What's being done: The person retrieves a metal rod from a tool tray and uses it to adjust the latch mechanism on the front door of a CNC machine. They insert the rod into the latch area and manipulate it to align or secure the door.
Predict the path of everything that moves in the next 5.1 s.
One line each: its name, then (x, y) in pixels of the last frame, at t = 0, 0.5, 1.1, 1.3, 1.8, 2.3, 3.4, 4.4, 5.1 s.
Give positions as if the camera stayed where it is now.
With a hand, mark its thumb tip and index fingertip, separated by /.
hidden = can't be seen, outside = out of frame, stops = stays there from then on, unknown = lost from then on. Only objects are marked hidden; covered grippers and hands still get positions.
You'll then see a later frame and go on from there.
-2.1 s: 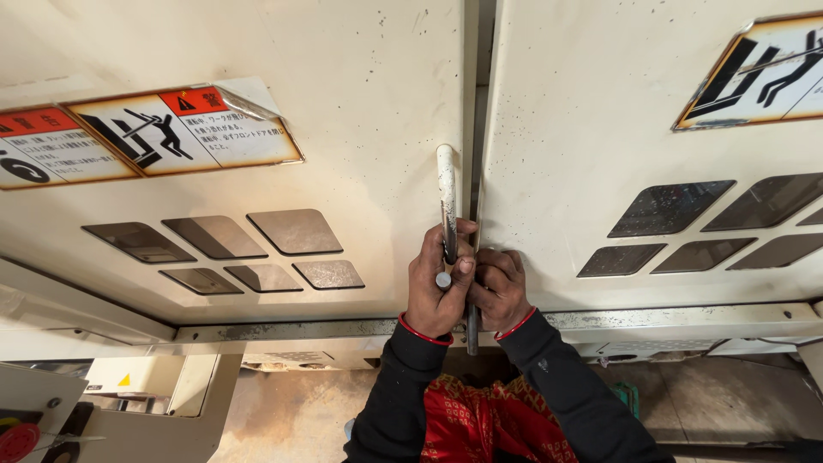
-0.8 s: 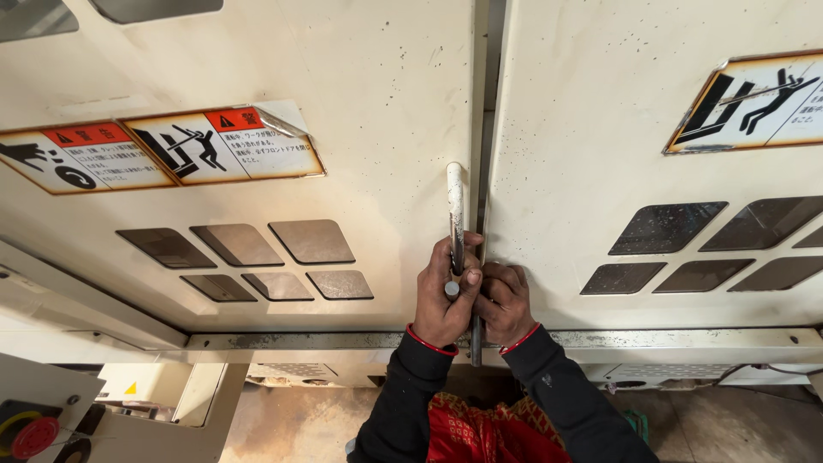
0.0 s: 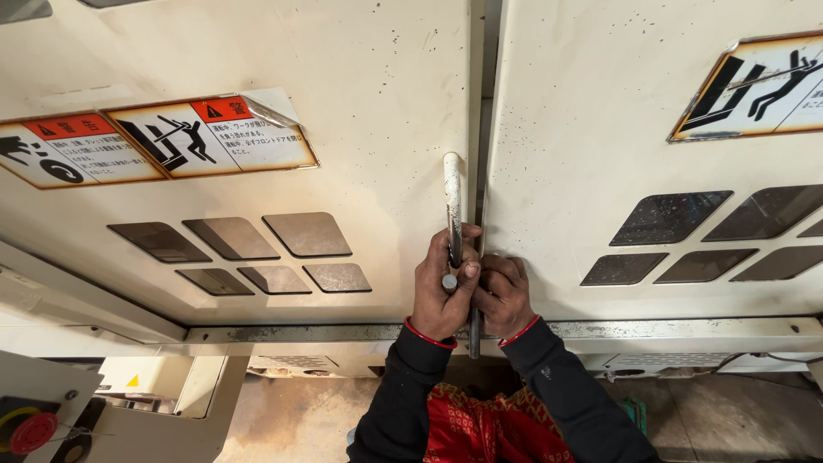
cream sliding machine door with handle: (278, 188) (277, 189) (278, 189) (279, 189) (279, 189) (256, 190) stops
short steel rod: (450, 282) (449, 283) (429, 279) (427, 277) (425, 273) (413, 275) stops
left hand: (478, 259)/(472, 231) (477, 259)/(469, 230) (464, 265)/(473, 233) (463, 264)/(474, 236) (460, 264)/(469, 242) (443, 251)/(443, 245) (444, 250)/(445, 237) stops

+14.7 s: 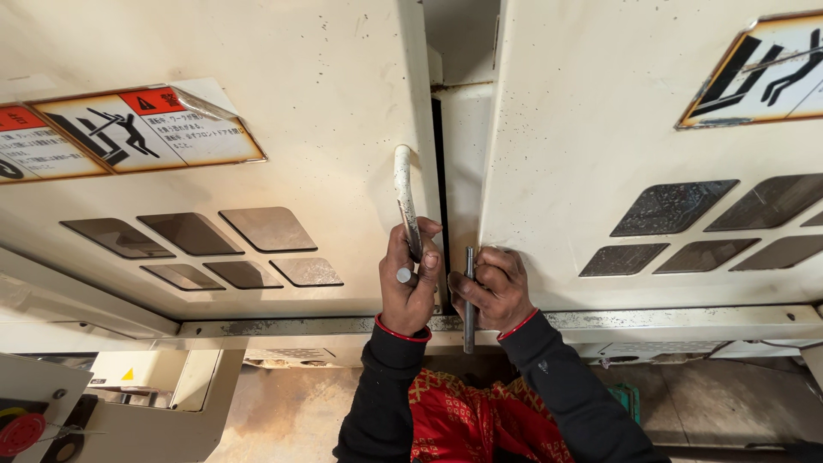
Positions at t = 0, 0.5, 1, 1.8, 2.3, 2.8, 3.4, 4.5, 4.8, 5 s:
short steel rod: (404, 275) (407, 275) (407, 277) (406, 277) (406, 276) (406, 276) (402, 276) (381, 265) (384, 275) (390, 275)
left hand: (437, 247)/(434, 227) (438, 247)/(436, 228) (438, 249)/(436, 227) (437, 249)/(435, 228) (437, 248)/(435, 227) (437, 248)/(434, 227) (434, 249)/(435, 226) (411, 245)/(432, 231) (414, 247)/(422, 230) (419, 248)/(422, 230)

